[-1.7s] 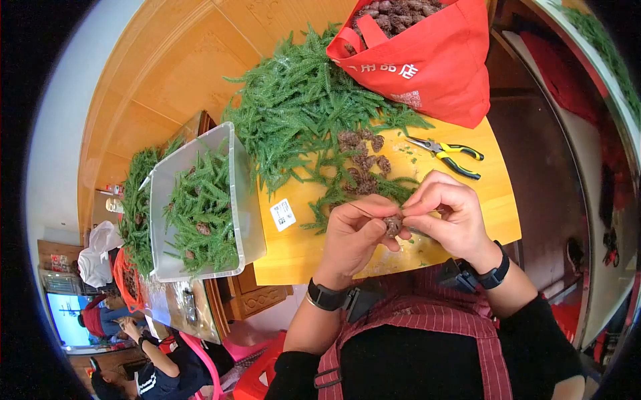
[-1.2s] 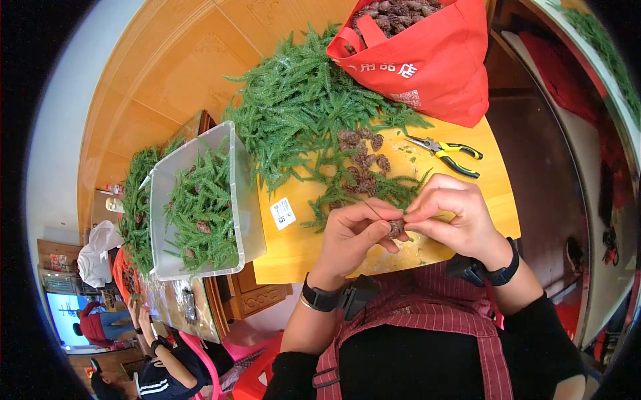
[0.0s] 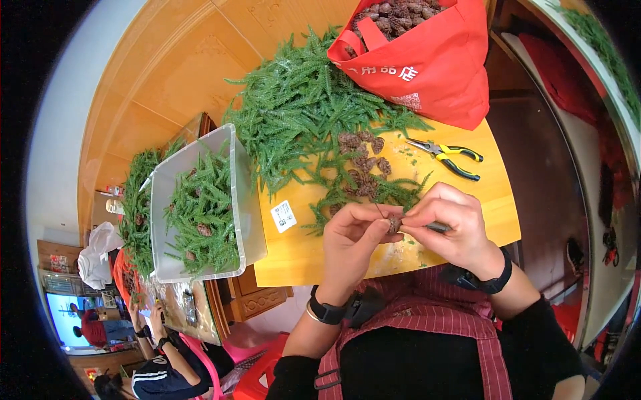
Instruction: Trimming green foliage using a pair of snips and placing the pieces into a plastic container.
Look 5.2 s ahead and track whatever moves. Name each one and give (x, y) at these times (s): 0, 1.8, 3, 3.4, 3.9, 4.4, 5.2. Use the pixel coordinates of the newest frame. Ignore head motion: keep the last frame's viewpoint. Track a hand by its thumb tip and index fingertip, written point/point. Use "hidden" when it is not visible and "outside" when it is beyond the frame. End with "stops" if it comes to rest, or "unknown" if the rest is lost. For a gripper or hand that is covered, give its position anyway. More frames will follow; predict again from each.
small brown pine cone with wire: (394, 224) (403, 241) (405, 241) (407, 242) (405, 234) (405, 228) (384, 227)
yellow and black pliers: (443, 153) (443, 153) (443, 153) (443, 153) (443, 153) (443, 153) (459, 159)
left hand: (384, 222)/(382, 219) (391, 242)/(389, 232) (398, 245)/(396, 234) (402, 249)/(399, 237) (400, 240)/(394, 228) (399, 230)/(396, 216) (380, 232)/(381, 215)
right hand: (408, 231)/(412, 224) (406, 256)/(402, 231) (412, 247)/(408, 228) (412, 243)/(412, 234) (414, 229)/(414, 224) (415, 220)/(415, 216) (474, 168)/(474, 164)

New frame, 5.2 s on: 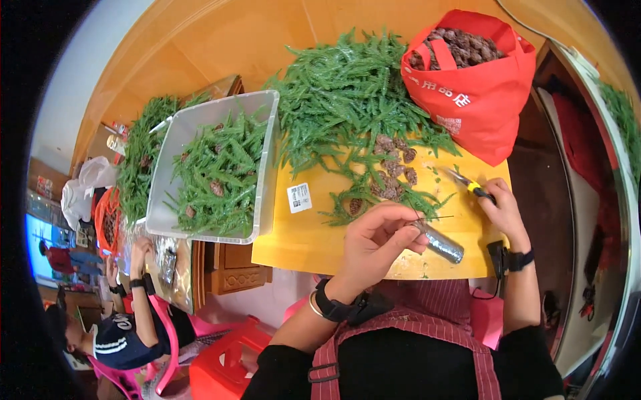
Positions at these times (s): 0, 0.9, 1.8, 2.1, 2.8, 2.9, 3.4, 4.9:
small brown pine cone with wire: (416, 227) (420, 227) (427, 217) (425, 209) (422, 201) (415, 197) (408, 204) (475, 218)
yellow and black pliers: (475, 188) (479, 230) (484, 232) (478, 233) (473, 233) (477, 230) (473, 196) (478, 195)
left hand: (411, 230)/(416, 215) (416, 231)/(421, 212) (415, 214)/(424, 206) (420, 217)/(415, 198) (414, 211)/(417, 207) (410, 205)/(408, 199) (411, 215)/(401, 199) (412, 201)/(418, 194)
right hand: (486, 199)/(487, 196) (478, 261)/(496, 243) (478, 255)/(498, 248) (468, 255)/(491, 252) (476, 257)/(477, 257) (492, 251)/(475, 251) (484, 219)/(489, 210) (472, 224)/(470, 209)

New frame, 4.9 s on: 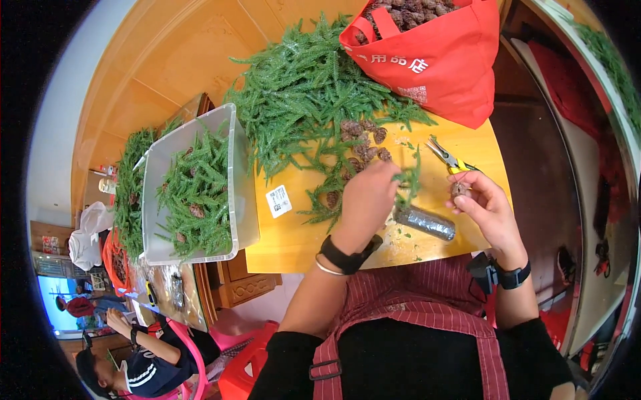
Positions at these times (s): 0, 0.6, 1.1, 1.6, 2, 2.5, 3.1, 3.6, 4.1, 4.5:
small brown pine cone with wire: (460, 191) (432, 210) (429, 223) (440, 230) (462, 218) (446, 237) (427, 225) (423, 221) (419, 218) (415, 215)
green fir sprig: (408, 182) (399, 190) (401, 202) (413, 220) (403, 206) (399, 199) (407, 188) (398, 191) stops
left hand: (391, 184)/(396, 174) (389, 194)/(378, 178) (379, 194)/(377, 146) (400, 229)/(404, 209) (397, 219)/(391, 195) (403, 220)/(391, 194) (399, 215)/(392, 188) (386, 205)/(376, 186) (386, 204)/(377, 188) (398, 214)/(387, 194)
right hand: (456, 198)/(452, 181) (433, 228)/(425, 200) (429, 235)/(420, 211) (437, 247)/(428, 225) (457, 234)/(453, 209) (445, 256)/(436, 226) (422, 234)/(425, 210) (418, 228)/(416, 205) (415, 226)/(414, 202) (410, 226)/(414, 199)

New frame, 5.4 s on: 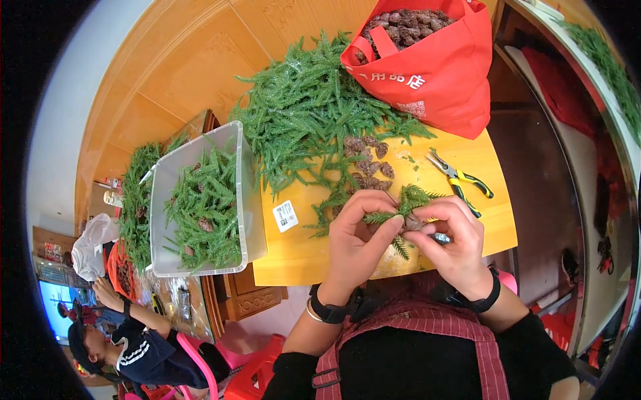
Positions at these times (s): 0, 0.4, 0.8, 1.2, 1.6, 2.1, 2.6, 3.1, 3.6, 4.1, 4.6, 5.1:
small brown pine cone with wire: (413, 223) (414, 227) hidden hidden hidden hidden (388, 252) (394, 253) (401, 255) hidden hidden hidden
yellow and black pliers: (455, 177) (455, 177) (455, 177) (455, 177) (455, 177) (455, 177) (455, 177) (455, 177) (459, 182) (483, 224) (459, 243) (457, 247)
green fir sprig: (406, 208) (406, 212) (411, 217) (415, 236) (413, 240) (416, 236) (415, 228) (405, 222) (409, 236) (412, 263) (406, 282) (404, 290)
left hand: (396, 221)/(392, 209) (408, 238)/(392, 215) (406, 240)/(394, 229) (410, 250)/(402, 238) (414, 255)/(408, 242) (418, 254)/(413, 241) (419, 247)/(410, 234) (406, 237)/(396, 226) (403, 246)/(394, 223) (395, 267)/(395, 239) (391, 289)/(396, 257) (391, 297)/(396, 267)
right hand: (411, 234)/(418, 212) (409, 238)/(422, 219) (422, 245)/(433, 180) (425, 251)/(411, 211) (424, 250)/(418, 227) (424, 251)/(431, 235) (427, 235)/(435, 229) (450, 203)/(447, 195) (474, 198)/(477, 187) (496, 250)/(498, 237) (470, 265)/(488, 243) (469, 269)/(484, 245)

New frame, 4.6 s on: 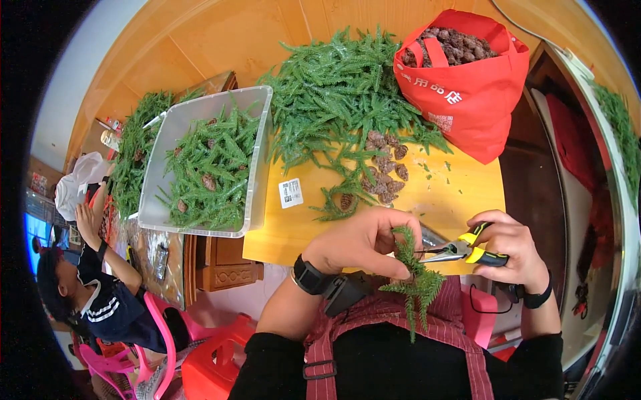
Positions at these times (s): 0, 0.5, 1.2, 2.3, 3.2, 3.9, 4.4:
yellow and black pliers: (471, 250) (468, 253) (472, 225) (487, 227) (470, 243) (468, 225) (496, 215)
green fir sprig: (416, 278) (413, 285) (409, 185) (410, 261) (410, 269) (402, 198) (407, 244)
left hand: (401, 282)/(409, 253) (400, 289)/(408, 262) (411, 215)/(410, 205) (399, 262)/(399, 237) (402, 272)/(407, 246) (402, 209)/(399, 200) (396, 247)/(394, 221)
right hand: (472, 274)/(490, 258) (470, 278)/(486, 259) (470, 254)/(486, 249) (493, 258)/(500, 241) (475, 265)/(486, 251) (473, 256)/(487, 247) (498, 252)/(505, 242)

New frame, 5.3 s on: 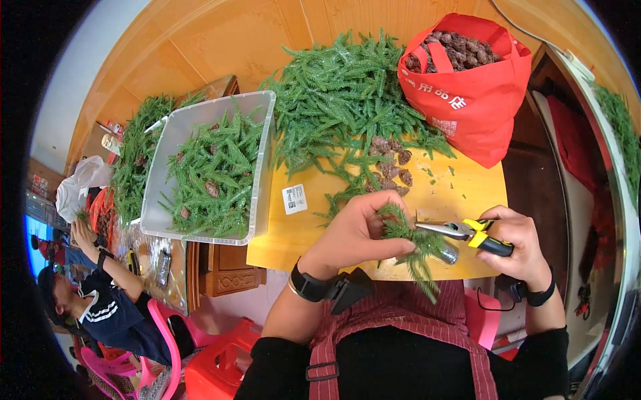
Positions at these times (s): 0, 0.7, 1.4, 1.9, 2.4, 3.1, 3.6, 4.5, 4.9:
green fir sprig: (416, 243) (411, 235) (418, 250) (417, 259) (417, 260) (400, 212) (410, 253) (407, 240) (406, 264)
left hand: (408, 257)/(404, 229) (410, 238)/(412, 215) (413, 244)/(413, 233) (418, 246)/(413, 239) (420, 248)/(413, 244) (408, 217)/(406, 209) (411, 241)/(407, 233) (410, 227)/(406, 223) (411, 246)/(408, 237)
right hand: (476, 259)/(489, 248) (485, 259)/(502, 245) (487, 261)/(500, 248) (482, 263)/(494, 247) (481, 259)/(492, 245) (477, 259)/(492, 250) stops

